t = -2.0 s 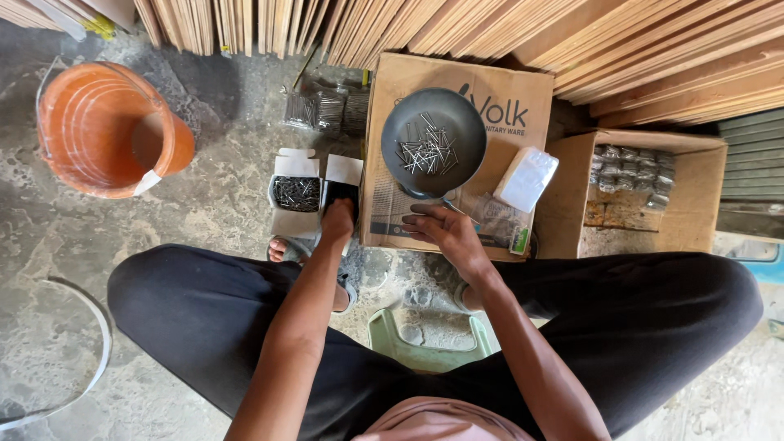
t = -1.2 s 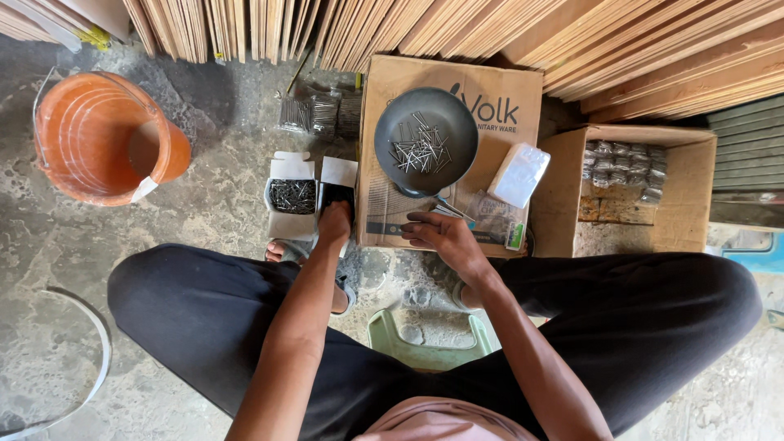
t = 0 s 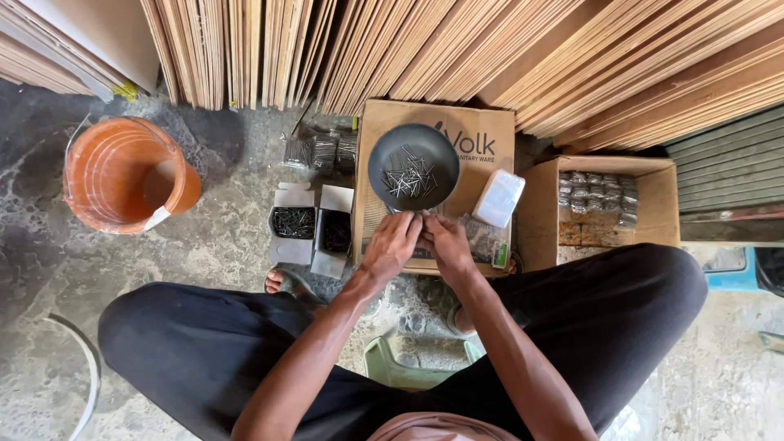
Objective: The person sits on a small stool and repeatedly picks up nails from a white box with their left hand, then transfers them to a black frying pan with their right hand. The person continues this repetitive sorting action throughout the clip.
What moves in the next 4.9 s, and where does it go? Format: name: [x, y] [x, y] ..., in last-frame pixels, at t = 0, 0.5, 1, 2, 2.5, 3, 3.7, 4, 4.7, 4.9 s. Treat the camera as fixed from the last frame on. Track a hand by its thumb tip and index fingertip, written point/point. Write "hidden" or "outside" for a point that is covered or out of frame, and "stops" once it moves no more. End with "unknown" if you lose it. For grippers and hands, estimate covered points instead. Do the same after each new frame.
small bunch of nails: hidden hidden hidden hidden hidden [330, 220] [415, 214] [418, 200] hidden hidden
left hand: [414, 229]/[420, 221] [341, 227]/[341, 222] [341, 250]/[348, 229] [343, 238]/[348, 232] [342, 235]/[346, 234] [339, 228]/[339, 227] [412, 232]/[408, 233] [340, 240]/[341, 238] [340, 242]/[347, 231] [346, 244]/[349, 235]
right hand: [424, 214]/[414, 216] [424, 214]/[423, 204] [415, 226]/[411, 218] [403, 231]/[396, 223] [404, 231]/[397, 221] [402, 235]/[396, 226] [418, 214]/[414, 208] [422, 210]/[422, 197] [394, 241]/[388, 229] [395, 239]/[388, 228]

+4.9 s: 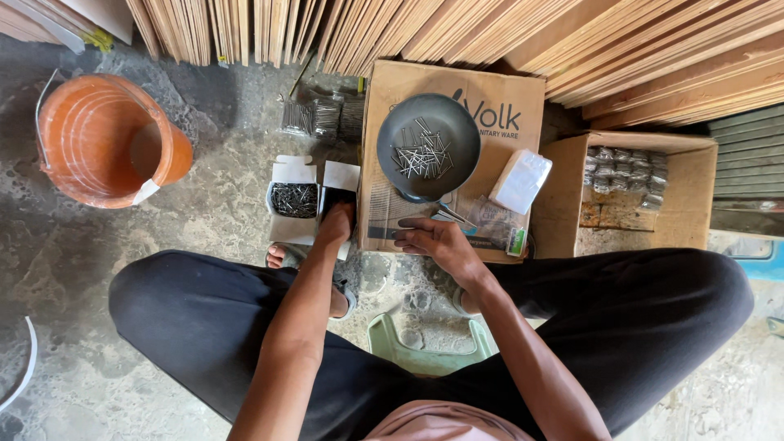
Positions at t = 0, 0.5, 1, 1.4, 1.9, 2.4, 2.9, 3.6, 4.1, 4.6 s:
small bunch of nails: hidden hidden hidden [335, 188] [441, 205] [447, 186] hidden hidden hidden hidden
left hand: [349, 219]/[353, 210] [353, 215]/[354, 209] [344, 218]/[343, 199] [341, 201]/[341, 191] [436, 226]/[443, 216] [341, 203]/[339, 206] [342, 215]/[345, 206] [344, 216]/[348, 214] [345, 212]/[348, 210] [344, 215]/[349, 216]
right hand: [407, 235]/[399, 220] [409, 231]/[400, 216] [409, 235]/[400, 221] [412, 237]/[405, 224] [443, 202]/[433, 201] [447, 203]/[454, 177] [407, 244]/[398, 229] stops

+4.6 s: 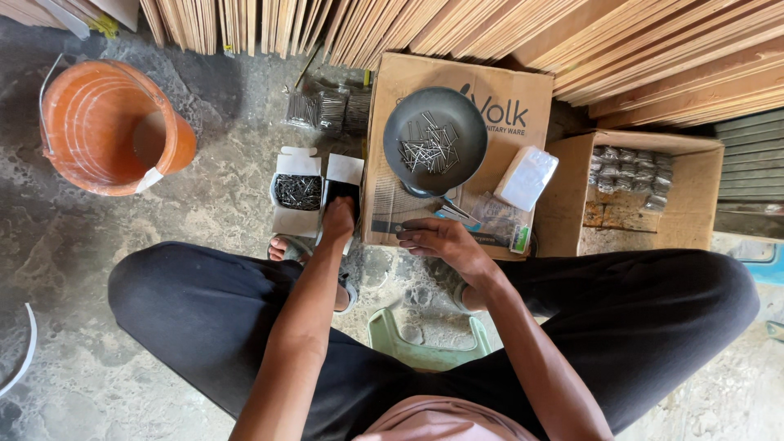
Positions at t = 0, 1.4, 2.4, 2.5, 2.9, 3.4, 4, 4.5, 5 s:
small bunch of nails: hidden [421, 221] [401, 249] stops
left hand: [347, 209]/[353, 210] [411, 242]/[424, 229] [347, 214]/[353, 197] [347, 210]/[354, 197] [355, 206]/[356, 198] [356, 208]/[358, 210] [355, 209]/[361, 216] [348, 220]/[352, 210] [350, 210]/[350, 193]
right hand: [412, 237]/[403, 222] [412, 207]/[401, 217] [395, 256]/[391, 243] [393, 253]/[390, 241] [393, 252]/[389, 240] [396, 250]/[390, 240] [397, 249]/[392, 239] [397, 249]/[390, 238] [399, 239]/[396, 237]

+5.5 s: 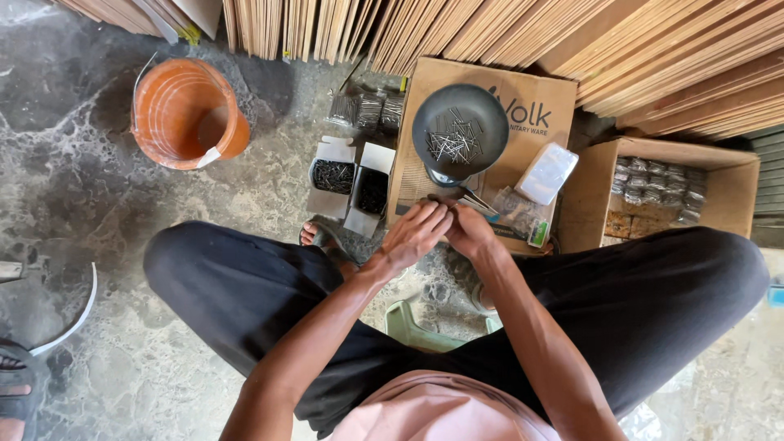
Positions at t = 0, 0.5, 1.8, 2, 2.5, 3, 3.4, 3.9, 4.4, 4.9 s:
small bunch of nails: [446, 206] [460, 192] hidden hidden hidden hidden hidden hidden hidden hidden
small bunch of nails: hidden hidden hidden hidden hidden hidden hidden [365, 173] [438, 188] [463, 154]
left hand: [442, 226]/[447, 221] [447, 222]/[452, 213] [374, 208]/[377, 192] [375, 202]/[377, 184] [381, 198]/[383, 188] [383, 204]/[383, 211] [378, 191]/[379, 188] [371, 188]/[373, 175] [437, 211]/[441, 200] [376, 210]/[376, 200]
right hand: [442, 194]/[432, 199] [468, 183]/[460, 187] [426, 212]/[421, 206] [422, 213]/[416, 206] [418, 213]/[412, 208] [415, 215]/[409, 209] [418, 212]/[413, 206] [421, 208]/[416, 208] [447, 187]/[435, 187] [493, 154]/[480, 142]

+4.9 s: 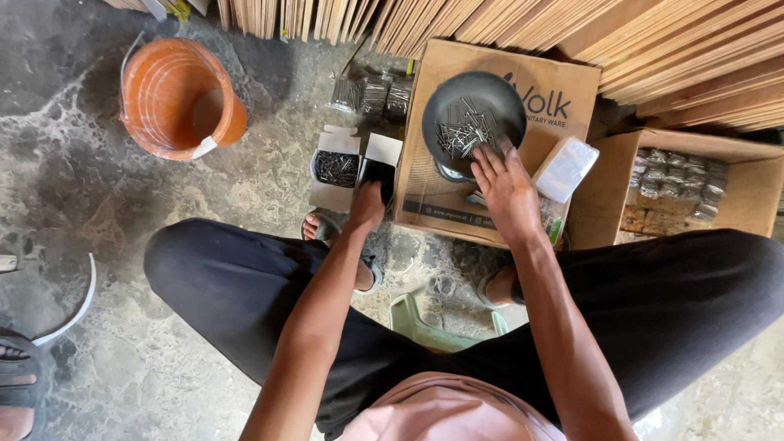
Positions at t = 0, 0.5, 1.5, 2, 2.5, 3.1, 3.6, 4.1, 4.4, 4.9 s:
small bunch of nails: hidden hidden hidden [372, 168] [459, 180] hidden hidden hidden hidden hidden
left hand: [380, 197]/[379, 186] [381, 188]/[381, 179] [378, 187]/[383, 188] [379, 175]/[379, 177] [453, 198]/[462, 192] [375, 193]/[381, 180] [382, 191]/[387, 194] [383, 188]/[385, 195] [383, 193]/[382, 195] [414, 171]/[417, 168]
right hand: [514, 150]/[498, 134] [431, 215]/[421, 195] [430, 206]/[420, 191] [434, 207]/[426, 195] [462, 176]/[452, 179] [445, 196]/[439, 182] [432, 209]/[424, 191] [432, 211]/[423, 193] [435, 215]/[425, 196] [437, 199]/[428, 200]

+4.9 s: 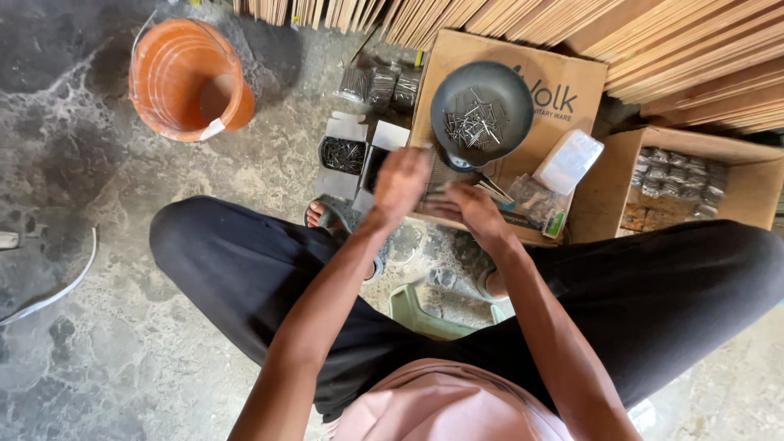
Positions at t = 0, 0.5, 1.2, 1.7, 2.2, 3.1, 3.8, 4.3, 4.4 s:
small bunch of nails: [420, 151] [482, 162] hidden hidden hidden hidden hidden hidden hidden
left hand: [421, 160]/[425, 157] [446, 171]/[449, 161] [391, 186]/[388, 171] [390, 191]/[394, 192] [406, 122]/[405, 125] [532, 184]/[545, 176] [487, 211]/[506, 198] [522, 185]/[551, 158] [535, 184]/[543, 181]
right hand: [444, 186]/[435, 188] [498, 159]/[484, 156] [478, 183]/[475, 170] [451, 226]/[436, 218] [475, 206]/[466, 200] [564, 183]/[582, 174] [534, 204]/[535, 199] [539, 198]/[544, 192] [548, 198]/[547, 193]

